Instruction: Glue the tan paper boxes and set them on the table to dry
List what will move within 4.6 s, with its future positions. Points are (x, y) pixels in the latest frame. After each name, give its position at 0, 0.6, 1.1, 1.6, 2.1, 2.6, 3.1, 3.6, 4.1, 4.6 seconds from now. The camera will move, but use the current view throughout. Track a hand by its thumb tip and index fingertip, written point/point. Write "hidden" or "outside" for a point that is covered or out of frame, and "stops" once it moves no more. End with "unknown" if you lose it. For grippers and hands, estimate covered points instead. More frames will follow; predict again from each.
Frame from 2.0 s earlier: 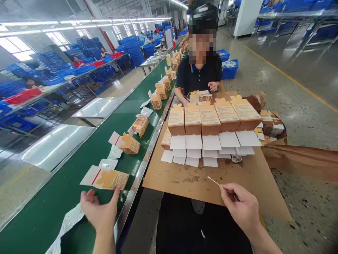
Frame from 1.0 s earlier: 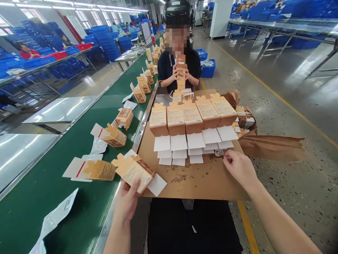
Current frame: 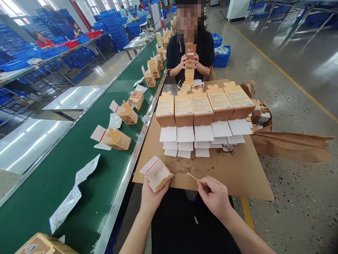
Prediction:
wooden glue swab: (193, 177) (199, 177) (209, 172) (215, 175) (233, 153) (230, 153) (177, 175) (189, 179) (200, 173) (214, 173)
tan paper box: (157, 174) (85, 178) (111, 143) stops
tan paper box: (165, 110) (165, 110) (165, 110) (155, 131) (142, 157) (151, 161) (155, 163) (160, 167) (88, 191) (112, 130)
left hand: (168, 180)/(156, 172) (118, 171)/(95, 175) (111, 157)/(98, 156) unknown
right hand: (199, 181)/(198, 191) (205, 180)/(205, 189) (216, 177)/(215, 185) (222, 181)/(220, 188) (237, 158)/(237, 164) (232, 158)/(231, 163) (183, 178)/(182, 188) (197, 182)/(196, 193) (207, 178)/(207, 185) (221, 180)/(221, 185)

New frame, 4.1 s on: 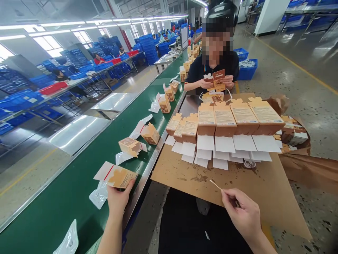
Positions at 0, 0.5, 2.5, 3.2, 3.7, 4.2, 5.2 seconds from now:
wooden glue swab: (216, 185) (232, 188) (206, 186) (219, 187) (237, 185) (251, 183) (203, 185)
tan paper box: (119, 176) (170, 100) stops
tan paper box: (173, 124) (173, 124) hidden (129, 164) (168, 106) stops
tan paper box: hidden hidden (171, 126) (171, 126) (171, 126) (172, 135) (177, 163)
left hand: (137, 177)/(118, 176) (151, 151)/(146, 146) unknown
right hand: (223, 192)/(223, 200) (239, 197)/(240, 203) (214, 192)/(211, 200) (227, 193)/(226, 201) (244, 191)/(243, 199) (258, 189)/(254, 196) (214, 191)/(210, 199)

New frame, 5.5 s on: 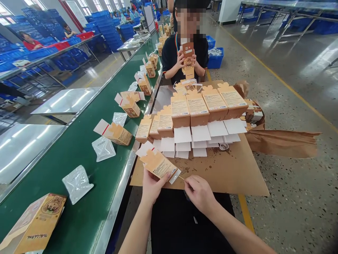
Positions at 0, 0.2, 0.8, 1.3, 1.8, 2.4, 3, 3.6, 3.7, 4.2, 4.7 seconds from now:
wooden glue swab: (182, 179) (192, 175) (199, 178) (206, 174) (207, 172) (188, 179) (179, 179) (192, 183) (194, 182) (205, 178) (206, 176)
tan paper box: (158, 164) (163, 169) (159, 166) (90, 172) (134, 91) stops
tan paper box: (144, 129) (144, 129) (144, 129) (144, 129) (143, 130) (140, 165) (150, 173) (106, 181) (99, 182) (93, 160) (93, 160)
left hand: (169, 172)/(156, 164) (173, 176)/(158, 167) (166, 171)/(150, 167) (115, 174)/(82, 178) (144, 132)/(143, 135) (147, 170)/(142, 162) (163, 180)/(149, 171) (131, 176)/(110, 181) (124, 178)/(101, 184) (116, 176)/(82, 187) (156, 117)/(153, 118)
right hand: (188, 181)/(186, 191) (199, 179)/(197, 188) (207, 182)/(206, 190) (213, 179)/(213, 185) (214, 177)/(213, 183) (196, 181)/(195, 190) (188, 183)/(187, 194) (199, 186)/(199, 196) (200, 186)/(201, 195) (211, 183)/(212, 190) (212, 181)/(214, 190)

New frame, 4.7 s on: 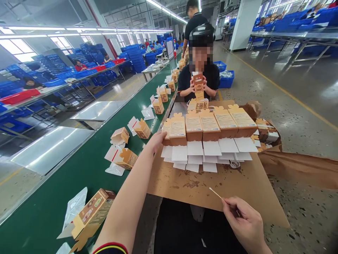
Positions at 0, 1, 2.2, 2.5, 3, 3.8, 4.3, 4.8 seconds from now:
wooden glue swab: (216, 193) (181, 188) (217, 187) (230, 186) (245, 186) (239, 169) (181, 193) (195, 195)
tan paper box: (166, 131) (159, 173) (142, 136) stops
tan paper box: hidden hidden (160, 130) (160, 130) (154, 124) (150, 184) (155, 179) (163, 182)
left hand: (170, 129)/(167, 130) (167, 185)/(154, 174) (125, 190)/(98, 193) (146, 149)/(137, 139) (158, 134)/(150, 123) (149, 184)/(145, 176) (166, 181)/(156, 174) (174, 186)/(161, 179)
right hand: (223, 200)/(224, 209) (190, 193)/(188, 204) (223, 192)/(223, 201) (234, 192)/(236, 199) (252, 193)/(250, 199) (242, 173)/(245, 182) (188, 196)/(188, 206) (201, 199)/(200, 209)

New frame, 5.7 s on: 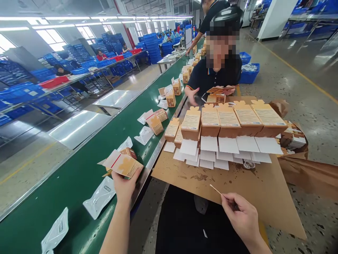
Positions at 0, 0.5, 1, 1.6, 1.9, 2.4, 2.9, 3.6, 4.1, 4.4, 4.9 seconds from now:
wooden glue swab: (216, 190) (228, 191) (259, 171) (248, 172) (186, 185) (202, 185) (208, 188) (221, 183) (228, 185) (237, 187) (253, 167)
tan paper box: (125, 165) (162, 127) stops
tan paper box: (172, 130) (172, 130) (161, 126) (164, 165) (168, 164) (173, 172) (173, 174) (124, 159) (136, 147) stops
tan paper box: hidden hidden hidden hidden hidden (169, 140) (169, 140) (169, 140) (169, 140) (170, 142) (168, 158)
left hand: (141, 166)/(123, 166) (153, 150)/(148, 146) (161, 128)/(158, 128) (170, 170)/(160, 162) (174, 170)/(162, 163) (180, 180)/(166, 170) (178, 181)/(166, 173) (136, 165)/(122, 161) (137, 157)/(116, 155) (164, 140)/(161, 142) (158, 159)/(155, 154)
right hand: (222, 195)/(221, 204) (232, 197)/(233, 206) (264, 179)/(263, 188) (247, 178)/(246, 184) (192, 189)/(190, 199) (209, 192)/(206, 201) (215, 194)/(213, 204) (226, 188)/(227, 195) (231, 190)/(232, 197) (241, 191)/(240, 198) (257, 172)/(260, 178)

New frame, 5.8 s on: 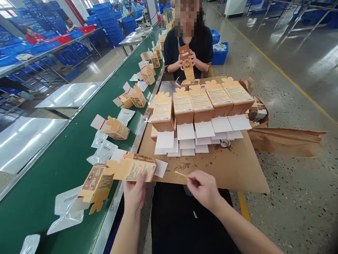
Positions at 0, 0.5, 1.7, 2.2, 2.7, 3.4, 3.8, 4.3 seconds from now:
wooden glue swab: (181, 174) (173, 168) (198, 170) (207, 168) (237, 145) (229, 146) (230, 148) (178, 174)
tan paper box: (138, 168) (145, 167) (78, 194) (80, 179) stops
tan paper box: (162, 112) (162, 112) (162, 112) (162, 112) (131, 116) (146, 161) (150, 161) (155, 162)
left hand: (143, 170)/(135, 161) (159, 168)/(148, 166) (106, 187)/(77, 196) (130, 131)/(133, 131) (129, 121)/(134, 119) (152, 169)/(146, 159) (158, 168)/(149, 161) (163, 170)/(150, 161)
right hand: (189, 177)/(187, 186) (181, 171)/(180, 180) (204, 173)/(204, 181) (214, 173)/(212, 179) (242, 150)/(241, 156) (234, 149)/(236, 154) (234, 155)/(234, 159) (185, 177)/(185, 186)

